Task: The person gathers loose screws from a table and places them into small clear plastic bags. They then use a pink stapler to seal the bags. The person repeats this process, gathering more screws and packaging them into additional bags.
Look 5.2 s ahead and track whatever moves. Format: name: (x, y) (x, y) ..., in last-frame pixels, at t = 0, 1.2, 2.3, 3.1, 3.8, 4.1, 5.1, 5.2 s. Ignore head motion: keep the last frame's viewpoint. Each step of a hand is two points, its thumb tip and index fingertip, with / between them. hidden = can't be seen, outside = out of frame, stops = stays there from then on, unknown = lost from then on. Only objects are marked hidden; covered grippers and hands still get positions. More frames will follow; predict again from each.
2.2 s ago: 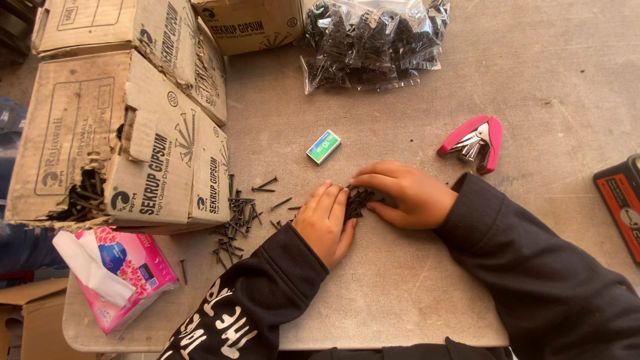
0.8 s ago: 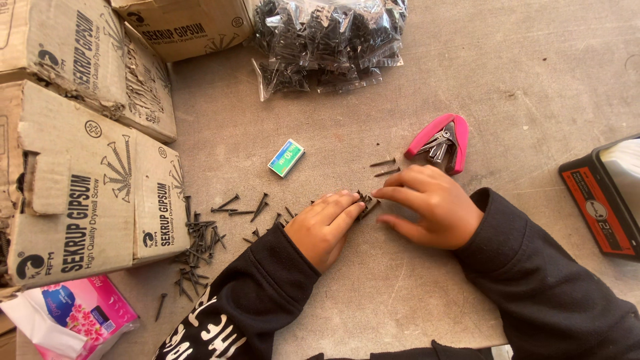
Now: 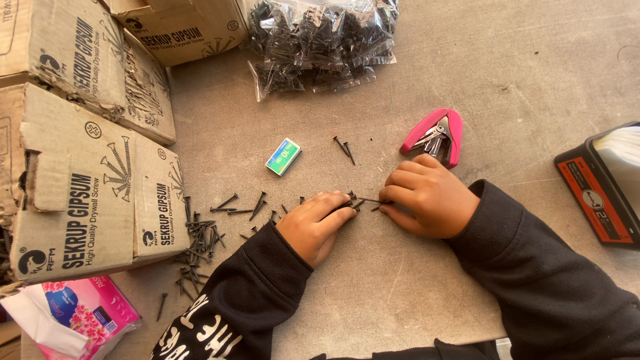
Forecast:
handful of black screws: (354, 203) (344, 215) (352, 212) (348, 218) (348, 218) (347, 218) (336, 223) (335, 223)
left hand: (340, 221)/(353, 210) (342, 226)/(350, 220) (340, 223)/(348, 215) (339, 224)/(345, 212) (341, 226)/(343, 216) (339, 226)/(343, 217) (334, 232)/(332, 216) (336, 233)/(334, 217)
right hand: (379, 207)/(385, 199) (378, 181)/(378, 170) (366, 221)/(362, 208) (364, 215)/(363, 202) (364, 222)/(371, 217) (378, 191)/(383, 175) (340, 228)/(344, 214) (344, 222)/(348, 216)

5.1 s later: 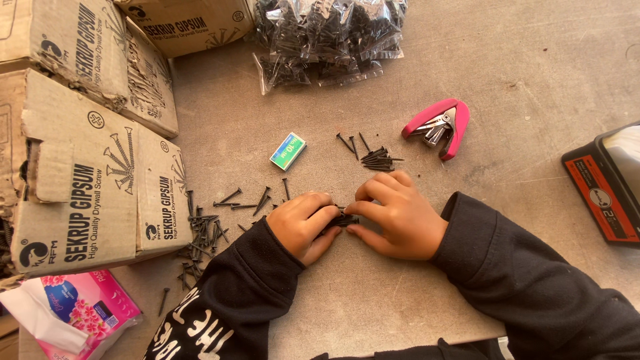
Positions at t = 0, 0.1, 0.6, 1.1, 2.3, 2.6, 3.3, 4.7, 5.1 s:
right hand: (347, 224)/(351, 210) (351, 218)/(355, 211) (371, 215)/(376, 208) (355, 209)/(346, 193) (349, 223)/(358, 218) (374, 214)/(385, 205) (363, 216)/(368, 214) (347, 221)/(351, 215) (344, 227)/(348, 214)

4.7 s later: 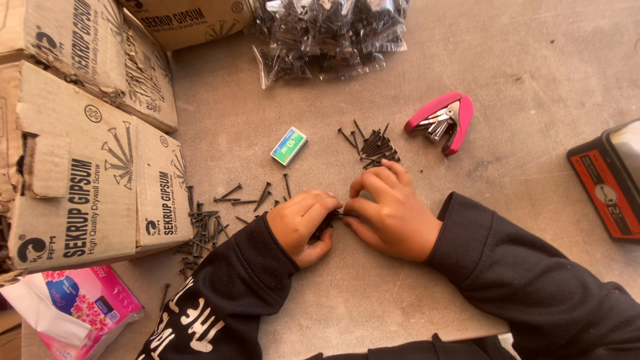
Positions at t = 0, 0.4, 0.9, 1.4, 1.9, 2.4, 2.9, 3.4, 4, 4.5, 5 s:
handful of black screws: (331, 217) (337, 217) (334, 216) (344, 218) (344, 217) (331, 219) (334, 216) (340, 218) (338, 217) (347, 220) (346, 222)
left hand: (331, 228)/(341, 203) (335, 223)/(340, 203) (335, 221)/(341, 203) (337, 222)/(337, 218) (341, 221)/(339, 213) (328, 226)/(339, 207) (339, 226)/(336, 215) (340, 225)/(341, 214) (329, 228)/(340, 219) stops
right hand: (348, 217)/(352, 211) (344, 223)/(348, 209) (352, 213)/(356, 207) (368, 195)/(372, 189) (361, 196)/(361, 189) (363, 196)/(363, 187) (356, 216)/(362, 207) (349, 220)/(351, 208) (376, 191)/(384, 180) (356, 215)/(359, 210) (364, 200)/(361, 189)

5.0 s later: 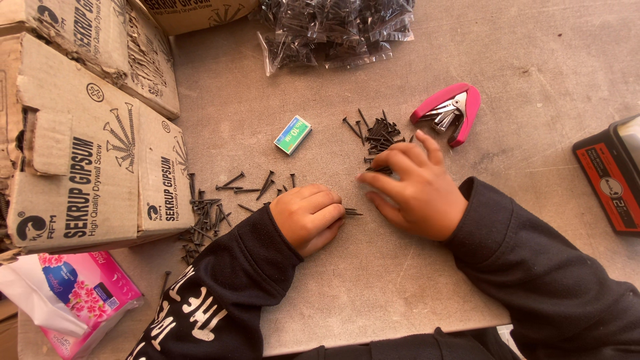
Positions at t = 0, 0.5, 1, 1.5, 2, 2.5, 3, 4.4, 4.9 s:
handful of black screws: (350, 212) (343, 207) (345, 205) (350, 208) (340, 210) (331, 211) (306, 222) (326, 219) (319, 218)
left hand: (344, 218)/(343, 213) (345, 218)/(347, 213) (348, 216)/(355, 204) (348, 216)/(351, 197) (339, 229)/(331, 200) (333, 223)/(329, 204) (309, 230)/(304, 219) (332, 228)/(324, 215) (326, 226)/(317, 219)
right hand: (369, 190)/(366, 179) (360, 208)/(366, 202) (368, 193)/(377, 191) (359, 214)/(369, 199) (380, 186)/(387, 171) (348, 208)/(348, 205) (364, 190)/(365, 181) (346, 221)/(349, 211) (343, 224)/(343, 218)

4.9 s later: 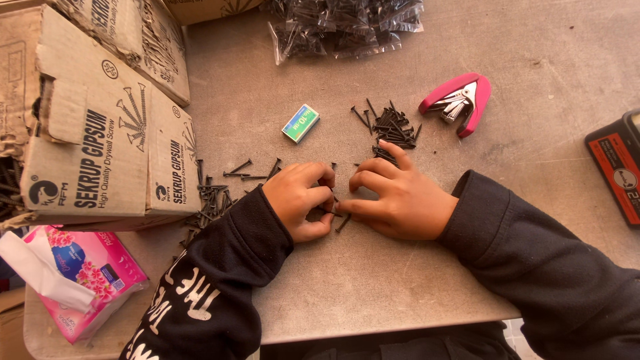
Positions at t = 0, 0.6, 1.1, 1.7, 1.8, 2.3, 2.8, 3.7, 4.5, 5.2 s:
handful of black screws: (324, 207) (321, 208) (311, 208) (308, 209) (308, 209) (307, 208) (306, 203) (320, 193) (326, 199) (328, 193)
left hand: (331, 215)/(322, 207) (327, 215)/(327, 204) (321, 218)/(312, 201) (320, 214)/(312, 205) (320, 213)/(311, 206) (318, 211)/(311, 204) (316, 209)/(311, 199) (327, 197)/(323, 188) (327, 197)/(326, 190) (326, 201)/(331, 188)
right hand: (348, 211)/(348, 205) (381, 170)/(392, 168) (354, 202)/(359, 195) (343, 204)/(346, 193) (342, 202)/(345, 190) (370, 169)/(382, 166) (346, 197)/(351, 187) (341, 195)/(342, 187) (343, 200)/(345, 190) (346, 204)/(342, 182)

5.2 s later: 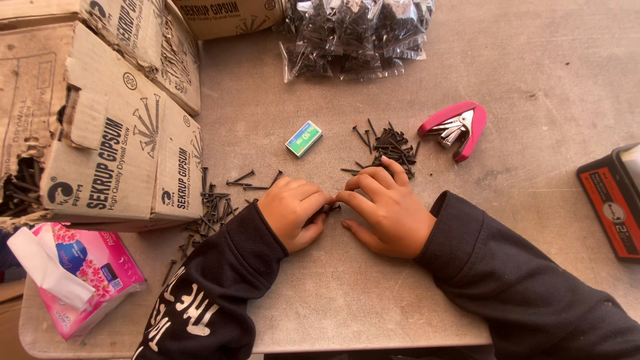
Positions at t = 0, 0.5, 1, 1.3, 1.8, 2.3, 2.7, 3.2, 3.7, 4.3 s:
handful of black screws: (326, 208) (308, 199) (287, 199) (324, 201) (311, 196) (316, 209) hidden hidden hidden hidden
pile of loose black screws: (392, 148) (392, 148) (392, 148) (392, 148) (392, 148) (392, 148) (380, 154) (362, 145) (360, 164) (308, 195)
left hand: (323, 216)/(329, 203) (303, 202)/(306, 190) (292, 207)/(281, 182) (319, 206)/(321, 202) (309, 213)/(314, 194) (317, 217)/(319, 202) (285, 207)/(286, 190) (329, 200)/(312, 156) (353, 220)/(336, 160) (305, 253)/(288, 202)
right hand: (343, 220)/(340, 198) (363, 187)/(368, 182) (350, 201)/(354, 197) (335, 209)/(338, 206) (365, 177)/(369, 179) (348, 192)/(353, 190) (355, 187)/(375, 129) (336, 176)/(333, 136) (346, 186)/(337, 158) (321, 227)/(310, 193)

